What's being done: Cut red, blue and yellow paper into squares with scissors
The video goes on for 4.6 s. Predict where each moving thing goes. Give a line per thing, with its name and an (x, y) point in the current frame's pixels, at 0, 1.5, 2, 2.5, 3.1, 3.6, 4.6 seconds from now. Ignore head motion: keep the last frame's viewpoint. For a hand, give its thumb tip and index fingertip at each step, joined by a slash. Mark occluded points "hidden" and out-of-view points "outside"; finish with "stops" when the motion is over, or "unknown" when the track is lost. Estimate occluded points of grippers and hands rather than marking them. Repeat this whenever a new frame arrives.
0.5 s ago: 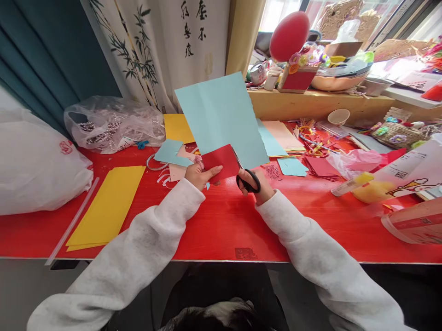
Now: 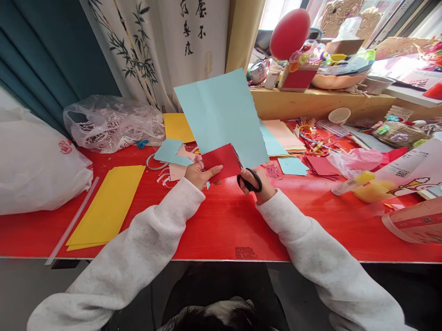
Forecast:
black-handled scissors: (244, 173) (245, 171) (246, 192) (285, 147) (256, 160) (256, 160) (239, 165)
red paper square: (222, 162) (219, 162) (214, 160) (213, 163) (211, 166) (218, 170) (222, 192)
large light blue paper sheet: (221, 116) (219, 117) (231, 154) (227, 152) (223, 151) (220, 143) (249, 202)
left hand: (227, 166)/(220, 169) (226, 165)/(220, 168) (217, 163)/(213, 160) unknown
right hand: (237, 167)/(244, 187) (240, 165)/(244, 186) (260, 203)/(252, 206) (289, 141)/(270, 165) (248, 157)/(240, 173) (236, 171)/(244, 173) (231, 176)/(232, 162)

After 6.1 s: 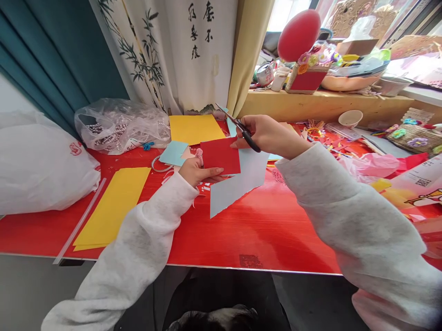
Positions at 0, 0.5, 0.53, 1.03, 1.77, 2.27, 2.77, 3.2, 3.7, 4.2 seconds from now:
black-handled scissors: (241, 128) (240, 135) (240, 134) (241, 131) (241, 131) (248, 170) (234, 182) (231, 182) (230, 181) (233, 178)
red paper square: (220, 156) (221, 159) (221, 159) (221, 158) (221, 157) (205, 146) (206, 144) (203, 144) (207, 149) (208, 152)
large light blue paper sheet: (241, 181) (238, 184) (238, 184) (238, 181) (238, 182) (235, 153) (251, 144) (253, 138) (256, 136) (256, 127)
left hand: (229, 169)/(225, 167) (226, 171)/(223, 170) (226, 170)/(223, 170) (225, 168)/(222, 168) (225, 165)/(221, 167) (206, 150)/(188, 163) (212, 150)/(205, 157) (210, 151)/(198, 167) (214, 156)/(208, 165) (219, 160)/(213, 164)
right hand: (233, 150)/(243, 138) (233, 153)/(242, 141) (233, 153)/(241, 141) (232, 149)/(237, 141) (229, 147)/(237, 137) (247, 166)/(239, 189) (231, 177)/(225, 204) (230, 177)/(224, 207) (229, 175)/(217, 202) (233, 175)/(213, 191)

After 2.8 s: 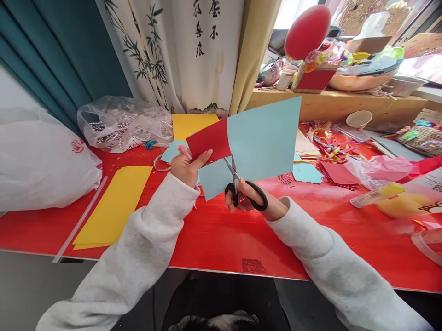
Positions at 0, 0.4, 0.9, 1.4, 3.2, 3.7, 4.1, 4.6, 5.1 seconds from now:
black-handled scissors: (238, 183) (235, 183) (234, 182) (237, 178) (349, 122) (263, 140) (266, 139) (266, 141) (265, 142)
red paper square: (209, 143) (207, 143) (210, 149) (212, 151) (224, 156) (235, 170) stops
large light blue paper sheet: (257, 143) (259, 137) (262, 135) (262, 126) (258, 172) (252, 208) (246, 203) stops
left hand: (215, 150)/(208, 157) (214, 150)/(201, 167) (217, 156)/(211, 165) (223, 160)/(217, 163) (231, 164)/(223, 162) (236, 178)/(232, 173) (233, 162)/(230, 165) (228, 162)/(227, 158) (227, 162)/(226, 158)
right hand: (236, 178)/(227, 206) (234, 178)/(226, 209) (233, 176)/(219, 203) (237, 176)/(216, 192) (305, 132)/(304, 136) (245, 158)/(252, 149) stops

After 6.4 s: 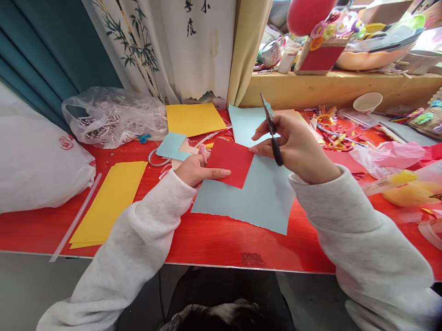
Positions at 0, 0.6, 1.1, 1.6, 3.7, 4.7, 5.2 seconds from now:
black-handled scissors: (271, 130) (270, 130) (284, 116) (289, 113) (331, 158) (332, 216) (331, 216)
red paper square: (230, 163) (230, 162) (233, 152) (235, 148) (224, 150) (249, 174) (249, 173)
large light blue paper sheet: (250, 195) (253, 193) (261, 187) (250, 186) (233, 210) (200, 258) (206, 264)
left hand: (233, 172)/(228, 159) (236, 175)/(230, 166) (239, 175)/(231, 162) (237, 157)/(230, 165) (226, 175)/(218, 172) (242, 200)/(240, 186) (231, 202)/(231, 190)
right hand: (248, 154)/(260, 135) (247, 152)/(259, 133) (256, 143)/(276, 124) (258, 140)/(280, 121) (319, 183)/(320, 171) (342, 268)/(363, 232) (341, 265)/(365, 232)

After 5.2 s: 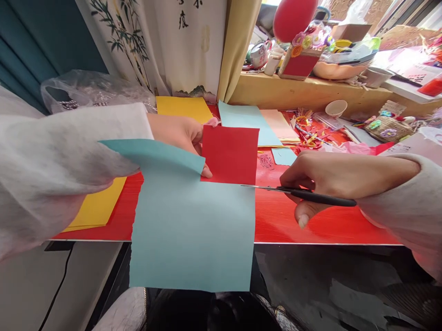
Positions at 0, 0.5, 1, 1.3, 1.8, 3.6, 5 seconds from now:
black-handled scissors: (290, 190) (288, 190) (294, 192) (295, 192) (290, 191) (263, 140) (268, 138)
red paper square: (230, 155) (229, 156) (233, 156) (234, 155) (236, 155) (220, 156) (227, 156)
large light blue paper sheet: (193, 225) (195, 212) (199, 224) (201, 221) (198, 222) (212, 210) (213, 202)
left hand: (215, 177)/(216, 171) (220, 156)/(212, 151) (211, 176)/(209, 173) (226, 171)/(216, 173) (218, 168)/(216, 174) (217, 175)/(210, 175) (219, 150)/(213, 149)
right hand: (292, 221)/(312, 201) (287, 218)/(314, 197) (293, 223)/(321, 197) (292, 223)/(319, 196) (291, 227)/(315, 198) (237, 161)/(251, 148) (241, 155)/(254, 142)

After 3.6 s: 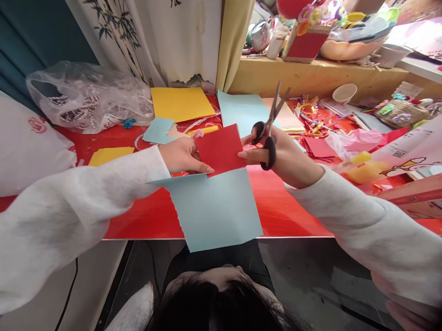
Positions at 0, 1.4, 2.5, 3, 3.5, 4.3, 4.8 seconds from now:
black-handled scissors: (268, 131) (274, 128) (269, 116) (268, 96) (327, 130) (254, 126) (243, 111)
red paper square: (221, 150) (229, 150) (231, 148) (234, 135) (202, 122) (225, 154) (223, 147)
large light blue paper sheet: (215, 207) (215, 199) (221, 190) (227, 183) (234, 152) (257, 164) (265, 168)
left hand: (218, 170)/(211, 171) (220, 143)/(213, 142) unknown
right hand: (240, 154)/(254, 140) (244, 148)/(258, 133) (243, 144)/(253, 124) (245, 129)/(253, 105) (294, 139)/(292, 141) (244, 154)/(256, 134) (244, 138)/(253, 128)

